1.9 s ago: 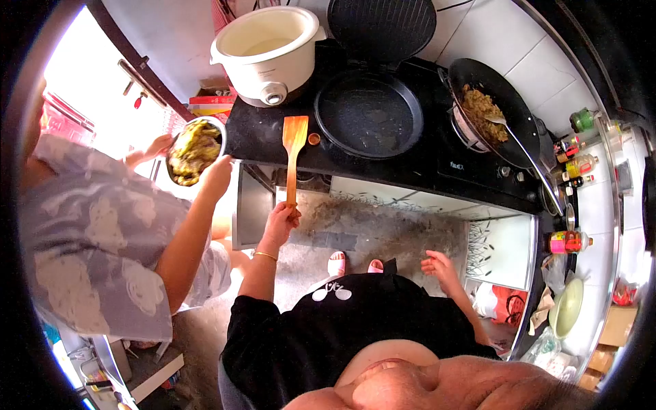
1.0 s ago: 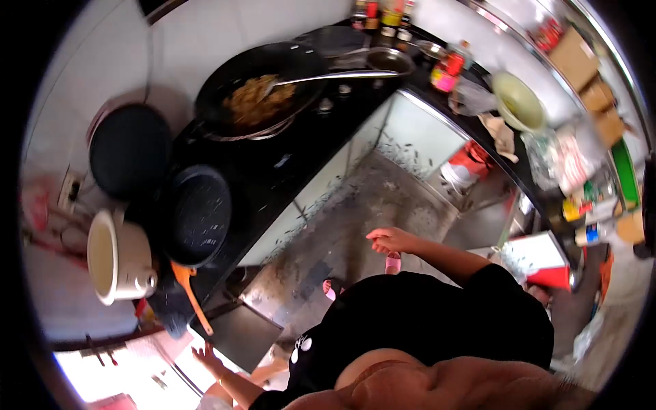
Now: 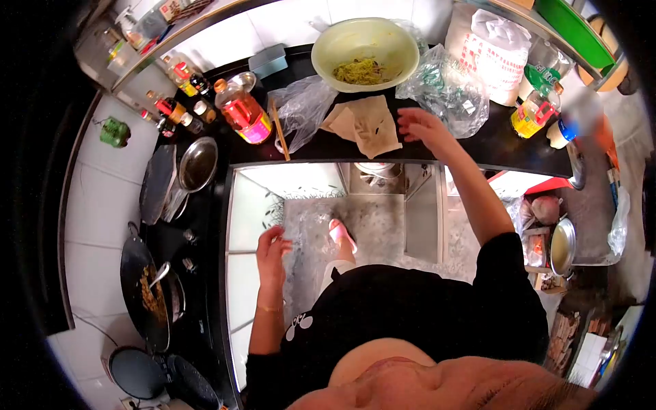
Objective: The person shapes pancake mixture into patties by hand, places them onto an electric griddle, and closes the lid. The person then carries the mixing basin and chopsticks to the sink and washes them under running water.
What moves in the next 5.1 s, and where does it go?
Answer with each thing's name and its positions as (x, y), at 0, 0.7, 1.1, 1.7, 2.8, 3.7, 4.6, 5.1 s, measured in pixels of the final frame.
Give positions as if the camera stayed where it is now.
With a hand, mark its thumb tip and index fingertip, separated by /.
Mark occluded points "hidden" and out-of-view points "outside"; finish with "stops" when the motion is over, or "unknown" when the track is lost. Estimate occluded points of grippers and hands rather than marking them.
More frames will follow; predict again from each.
shredded vegetable patty: hidden hidden hidden (349, 37) (345, 51) (346, 53) (357, 55) (343, 61)
left hand: (279, 241)/(278, 228) (341, 78)/(338, 79) (342, 82)/(336, 81) (326, 54)/(331, 54) (332, 48)/(342, 43) (330, 48)/(337, 45) (354, 45)/(357, 45) (337, 60)/(347, 54)
right hand: (409, 126)/(399, 113) (358, 64)/(368, 61) (347, 68)/(345, 65) (358, 40)/(350, 36) (353, 55)/(347, 39) (359, 57)/(360, 53) (361, 45)/(354, 45) (350, 61)/(343, 51)

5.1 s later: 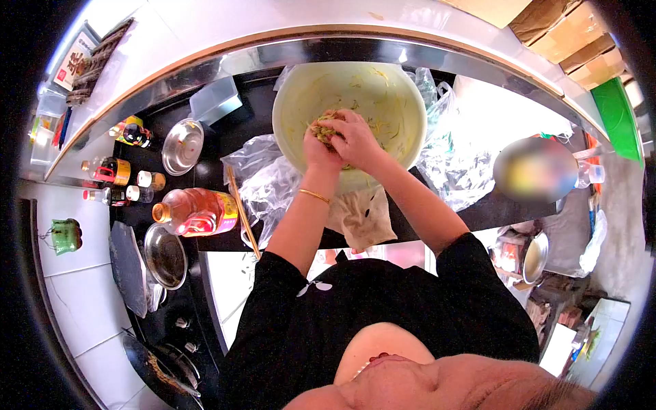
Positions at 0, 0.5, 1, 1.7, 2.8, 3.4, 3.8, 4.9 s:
shredded vegetable patty: (325, 130) (333, 132) (349, 114) (349, 117) (332, 124) (345, 124) (339, 156) outside
left hand: (314, 121)/(330, 112) (315, 115)/(330, 108) (316, 115)/(341, 107) (318, 115)/(336, 108) (315, 113)/(335, 100) (345, 122)/(359, 112) (334, 151)/(351, 140) outside
right hand: (337, 137)/(327, 118) (335, 122)/(332, 116) (343, 116)/(335, 109) (343, 117)/(336, 111) (381, 95)/(359, 84) (364, 116)/(357, 100) (352, 149)/(339, 137) (221, 409)/(220, 404)

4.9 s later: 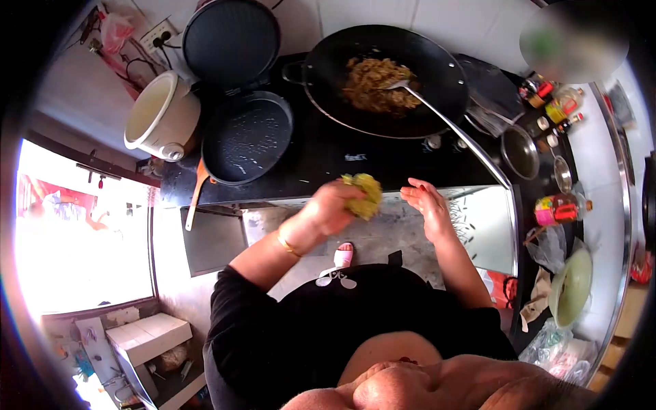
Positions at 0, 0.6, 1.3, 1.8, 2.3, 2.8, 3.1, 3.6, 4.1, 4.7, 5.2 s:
shredded vegetable patty: (362, 196) (249, 115) (247, 111) (247, 108) (245, 109) (267, 117) (267, 117) (267, 117) hidden hidden hidden
shredded vegetable patty: hidden hidden hidden hidden hidden hidden hidden (554, 288) (581, 293) (577, 289) hidden
left hand: (363, 193)/(374, 185) (245, 114)/(244, 104) (249, 121)/(255, 108) (251, 114)/(257, 104) (248, 119)/(250, 114) (423, 33)/(417, 15) (616, 239)/(611, 215) (571, 291)/(571, 289) (581, 278)/(577, 284) (586, 280)/(584, 290) (578, 279)/(579, 286)
right hand: (424, 187)/(413, 180) (428, 184)/(423, 179) (427, 186)/(421, 181) (431, 191)/(426, 186) (451, 199)/(445, 193) (557, 258)/(557, 251) (572, 292)/(576, 287) (553, 291)/(557, 281) (579, 296)/(581, 290) (578, 287)/(578, 285) (580, 289)/(581, 284)

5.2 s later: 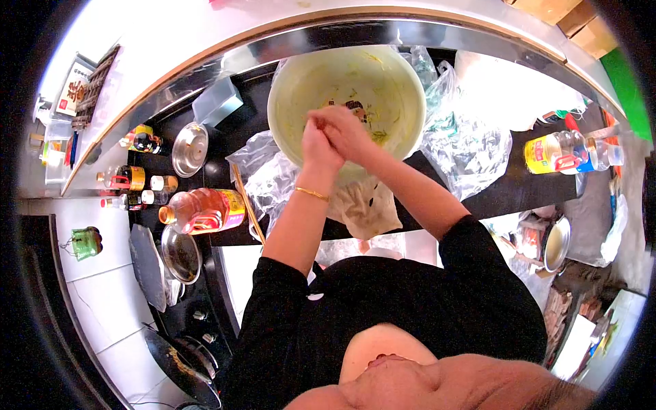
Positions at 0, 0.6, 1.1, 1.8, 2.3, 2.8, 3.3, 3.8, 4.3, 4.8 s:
shredded vegetable patty: hidden hidden (328, 134) (318, 126) (350, 97) (373, 104) (363, 106) (354, 108) (341, 131) (270, 275)
left hand: (315, 116)/(331, 106) (311, 113)/(330, 103) (311, 112)/(327, 102) (314, 107)/(327, 99) (346, 101)/(356, 90) (353, 101)/(370, 96) (328, 104)/(350, 98) (343, 96)/(357, 89) (324, 124)/(333, 115) (239, 302)/(242, 287)
right hand: (328, 123)/(320, 117) (325, 120)/(319, 113) (325, 119)/(313, 108) (322, 125)/(316, 101) (363, 96)/(360, 80) (336, 125)/(345, 112) (346, 141)/(350, 129) (389, 104)/(379, 89) (351, 129)/(343, 109) (249, 274)/(240, 265)

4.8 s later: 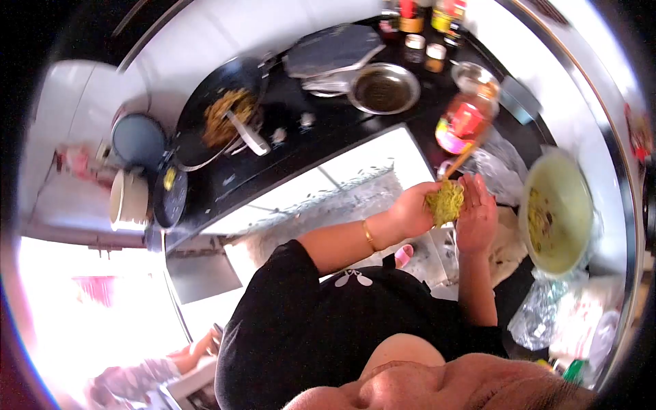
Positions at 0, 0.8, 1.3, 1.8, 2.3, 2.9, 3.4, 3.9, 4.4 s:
shredded vegetable patty: (445, 202) (160, 202) (162, 198) (160, 193) (162, 193) (158, 196) (163, 195) stops
left hand: (439, 183)/(458, 184) (163, 200)/(163, 196) (161, 201)/(164, 195) (164, 198)/(164, 186) (164, 200)/(166, 193) (160, 204)/(165, 195) (163, 199)/(164, 196) (129, 159)/(131, 147) (458, 145)/(479, 134)
right hand: (489, 193)/(475, 177) (277, 204)/(279, 193) (275, 202)/(277, 193) (267, 206)/(267, 196) (259, 205)/(264, 195) (265, 209)/(272, 199) (272, 215)/(276, 203) (397, 215)/(397, 198) (543, 210)/(551, 195)

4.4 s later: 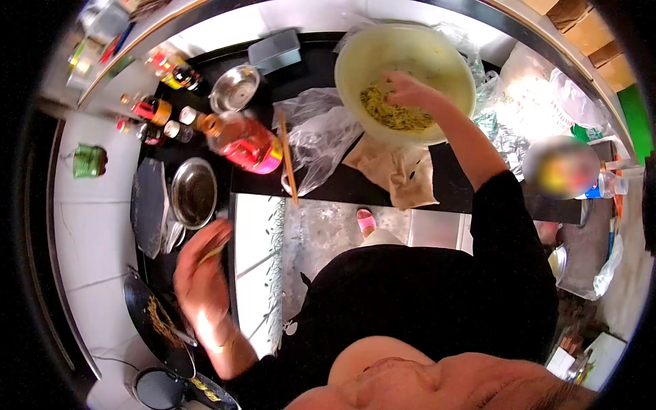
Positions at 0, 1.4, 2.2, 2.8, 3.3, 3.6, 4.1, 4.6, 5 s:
shredded vegetable patty: hidden (378, 79) (383, 98) (375, 88) (352, 79) (351, 78) (352, 74) (348, 74) (362, 71)
left hand: (213, 262)/(213, 228) (366, 73)/(381, 70) (375, 86)/(384, 85) (366, 75)/(376, 74) (339, 65)/(352, 64) (333, 64)/(347, 61) (339, 60)/(351, 57) (333, 62)/(347, 55) (353, 66)/(364, 59)
right hand: (389, 96)/(381, 76) (380, 95)/(374, 78) (408, 59)/(408, 52) (388, 73)/(389, 66) (367, 83)/(364, 74) (353, 88)/(348, 79) (346, 92)/(339, 82) (370, 70)/(362, 68) (370, 81)/(361, 72)

